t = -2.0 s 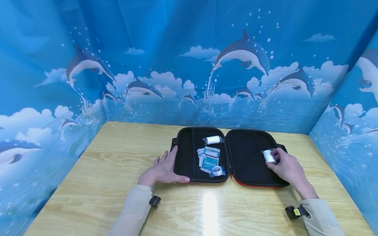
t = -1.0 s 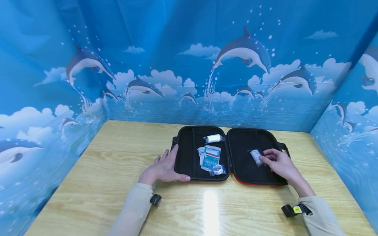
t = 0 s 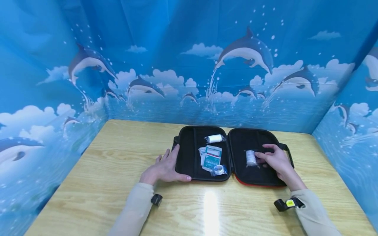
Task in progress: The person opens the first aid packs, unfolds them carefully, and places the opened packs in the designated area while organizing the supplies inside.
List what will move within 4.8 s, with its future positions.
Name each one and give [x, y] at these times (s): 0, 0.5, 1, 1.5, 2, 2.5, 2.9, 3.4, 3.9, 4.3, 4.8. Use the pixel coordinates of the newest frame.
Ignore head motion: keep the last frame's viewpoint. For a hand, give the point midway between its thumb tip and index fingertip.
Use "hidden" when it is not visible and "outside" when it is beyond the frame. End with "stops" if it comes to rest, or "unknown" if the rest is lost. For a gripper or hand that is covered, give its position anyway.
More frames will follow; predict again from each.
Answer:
tape roll in clear wrapper: [219, 170] [219, 170] [219, 170] [219, 170] [218, 170] [218, 169] [218, 167] [217, 164] [217, 163] [217, 161] [218, 159]
right hand: [260, 149] [259, 148] [252, 147] [226, 165] [219, 172] [218, 168] [218, 167] [217, 165] [216, 164] [215, 164] [218, 159]

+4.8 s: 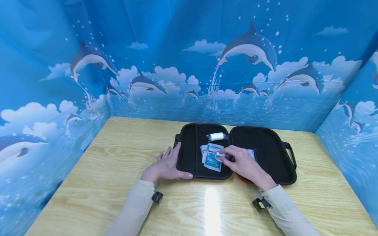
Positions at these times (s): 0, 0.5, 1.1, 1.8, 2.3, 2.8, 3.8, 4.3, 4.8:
tape roll in clear wrapper: [220, 157] [227, 154] [248, 149] [274, 152] [274, 156] [267, 159] [263, 162] [260, 162] [255, 162]
right hand: [219, 157] [228, 155] [252, 149] [278, 151] [278, 156] [272, 159] [270, 158] [269, 156] [263, 156]

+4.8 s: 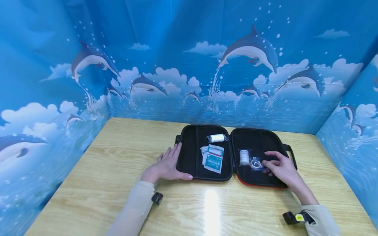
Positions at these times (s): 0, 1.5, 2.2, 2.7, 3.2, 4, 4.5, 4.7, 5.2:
right hand: [264, 157] [259, 150] [241, 142] [229, 139] [222, 138] [216, 139] stops

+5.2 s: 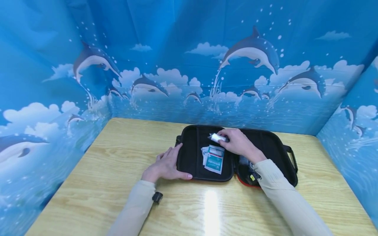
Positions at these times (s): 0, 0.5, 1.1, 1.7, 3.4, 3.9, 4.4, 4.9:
wrapped white gauze roll: [218, 138] [219, 140] [224, 142] [233, 143] [265, 143] [271, 145] stops
right hand: [217, 138] [219, 140] [224, 143] [233, 145] [267, 144] [273, 145] [274, 146] [272, 149]

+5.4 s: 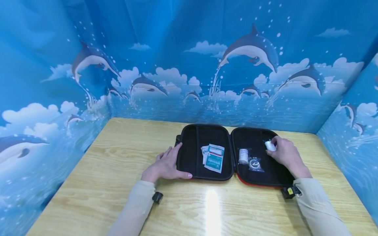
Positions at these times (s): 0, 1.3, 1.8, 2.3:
wrapped white gauze roll: [270, 146] [264, 147] [258, 148] [255, 148]
right hand: [270, 148] [266, 146] [263, 144] [262, 144]

